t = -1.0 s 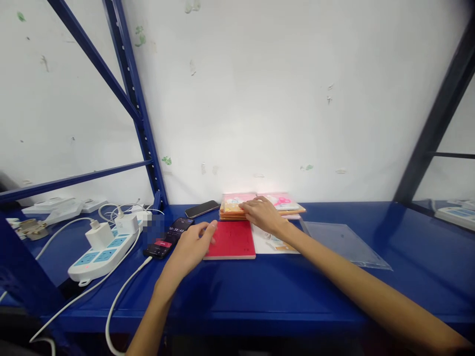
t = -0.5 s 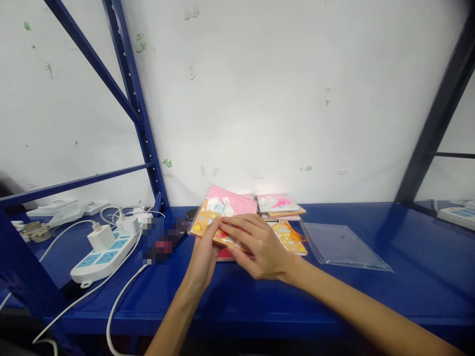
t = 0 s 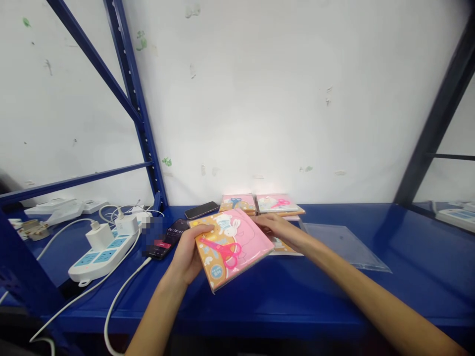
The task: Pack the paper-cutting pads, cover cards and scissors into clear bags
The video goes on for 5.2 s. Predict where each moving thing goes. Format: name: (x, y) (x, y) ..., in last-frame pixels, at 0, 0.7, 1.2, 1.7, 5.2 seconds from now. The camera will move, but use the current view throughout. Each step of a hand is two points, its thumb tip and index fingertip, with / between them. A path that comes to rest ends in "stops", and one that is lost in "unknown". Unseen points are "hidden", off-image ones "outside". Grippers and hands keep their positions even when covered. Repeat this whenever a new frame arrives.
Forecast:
pink paper-cutting pad: (236, 245) (239, 229) (283, 230) hidden (356, 290)
orange and white rabbit cover card: (217, 249) (224, 225) (261, 224) hidden (228, 301)
clear plastic bag: (232, 247) (235, 229) (235, 227) (231, 233) (277, 252)
pink scissors: (225, 252) (223, 231) (264, 229) hidden (311, 232)
left hand: (217, 228)/(222, 221) (223, 227)/(223, 215) (211, 226)/(211, 211) (216, 228)/(218, 216) (211, 261)/(213, 237)
right hand: (250, 219)/(256, 234) (252, 225)/(265, 229) (292, 225)/(300, 232) unknown

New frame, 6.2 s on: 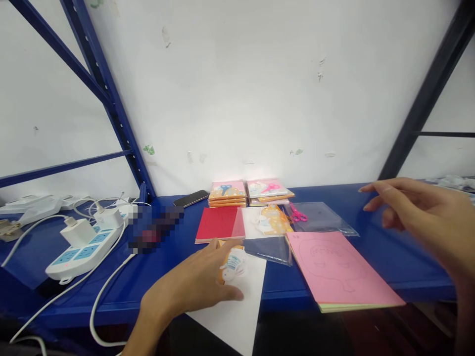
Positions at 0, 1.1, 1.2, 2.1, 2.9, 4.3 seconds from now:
orange and white rabbit cover card: (232, 282) (215, 274) stops
left hand: (238, 291)/(244, 239) (188, 212)/(181, 226) (188, 212)/(180, 226) (193, 229)/(190, 236) stops

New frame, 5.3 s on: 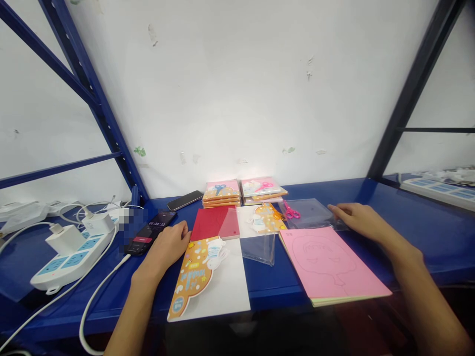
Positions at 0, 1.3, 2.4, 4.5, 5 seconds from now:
pink paper-cutting pad: (328, 262) (328, 262) (328, 262) (327, 262) (325, 244)
orange and white rabbit cover card: (209, 275) (209, 275) (209, 275) (209, 276) (202, 265)
left hand: (188, 232)/(184, 239) (187, 232)/(185, 239) (187, 231)/(185, 239) (204, 269)/(194, 251) (187, 272)/(188, 248)
right hand: (329, 207)/(337, 222) (329, 207)/(338, 222) (328, 207)/(338, 223) (356, 271)/(358, 249) unknown

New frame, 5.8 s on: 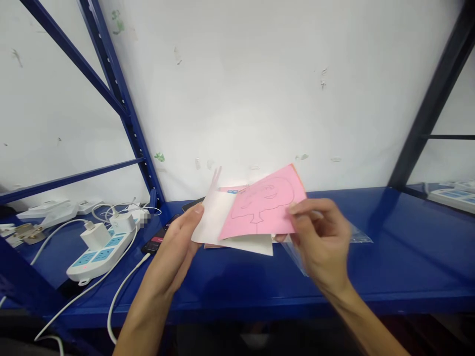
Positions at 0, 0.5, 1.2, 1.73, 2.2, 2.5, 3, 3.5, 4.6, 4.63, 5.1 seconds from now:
pink paper-cutting pad: (263, 208) (251, 219) (242, 293) (232, 230) (221, 247) (221, 249) (217, 252) (214, 255) (220, 243) (222, 241) (221, 221)
orange and white rabbit cover card: (217, 216) (233, 204) (247, 251) (251, 218) (238, 249) (238, 252) (233, 256) (230, 259) (237, 250) (239, 247) (238, 226)
left hand: (208, 203)/(214, 197) (225, 218)/(236, 209) (216, 245)/(235, 223) (223, 219)/(218, 202) (213, 232)/(216, 216) (218, 232)/(219, 223) (214, 230)/(215, 229) (211, 240)/(212, 238) (213, 231)/(204, 199) (214, 232)/(205, 199) (222, 227)/(220, 209)
right hand: (292, 212)/(294, 215) (270, 217)/(270, 216) (268, 229)/(258, 241) (261, 221)/(253, 222) (240, 266)/(234, 254) (239, 261)/(234, 250) (232, 264)/(228, 253) (229, 271)/(225, 261) (232, 261)/(226, 249) (234, 258)/(227, 246) unknown

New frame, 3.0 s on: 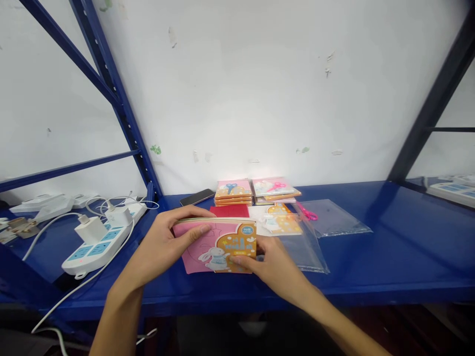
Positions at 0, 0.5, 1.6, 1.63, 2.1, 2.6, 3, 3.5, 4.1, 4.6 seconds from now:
pink paper-cutting pad: (215, 245) (213, 249) (220, 237) (221, 235) (220, 214) (219, 210) (220, 211) (244, 218) (263, 226) (256, 232)
orange and white rabbit cover card: (232, 249) (229, 252) (236, 244) (238, 241) (238, 220) (237, 214) (242, 216) (262, 232) (280, 242) (271, 249)
clear plastic bag: (295, 241) (295, 241) (295, 241) (295, 241) (295, 241) (296, 233) (313, 224) (331, 304) (347, 307) (347, 295)
left hand: (212, 223)/(214, 223) (209, 234)/(210, 232) (211, 225)/(202, 192) (213, 226)/(203, 192) (220, 220)/(219, 203) (222, 218)/(213, 194) (223, 218)/(216, 196) (244, 230)/(235, 218) (252, 236)/(250, 227) (253, 238)/(247, 229)

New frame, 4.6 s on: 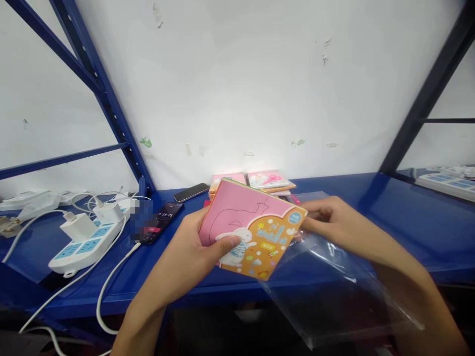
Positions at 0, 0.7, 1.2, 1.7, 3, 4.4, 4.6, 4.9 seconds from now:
pink paper-cutting pad: (249, 225) (247, 238) (259, 251) (253, 188) (242, 226) (252, 229) stops
orange and white rabbit cover card: (263, 242) (261, 258) (266, 275) (252, 214) (239, 240) (250, 242) stops
clear plastic bag: (338, 289) (338, 286) (336, 300) (271, 233) (243, 234) (252, 235) stops
orange scissors: (286, 208) (286, 208) (286, 208) hidden (288, 206) (271, 215) (269, 218) (265, 216)
left hand: (245, 231)/(240, 222) (244, 238)/(241, 209) (252, 256)/(253, 224) (248, 213)/(242, 202) (231, 203)/(226, 204) (247, 214)/(239, 211) stops
right hand: (289, 222)/(285, 232) (292, 232)/(270, 203) (286, 255)/(268, 243) (287, 197)/(271, 177) (294, 213)/(285, 206) (284, 212)/(279, 206) (284, 214)/(277, 210) (281, 217)/(269, 207)

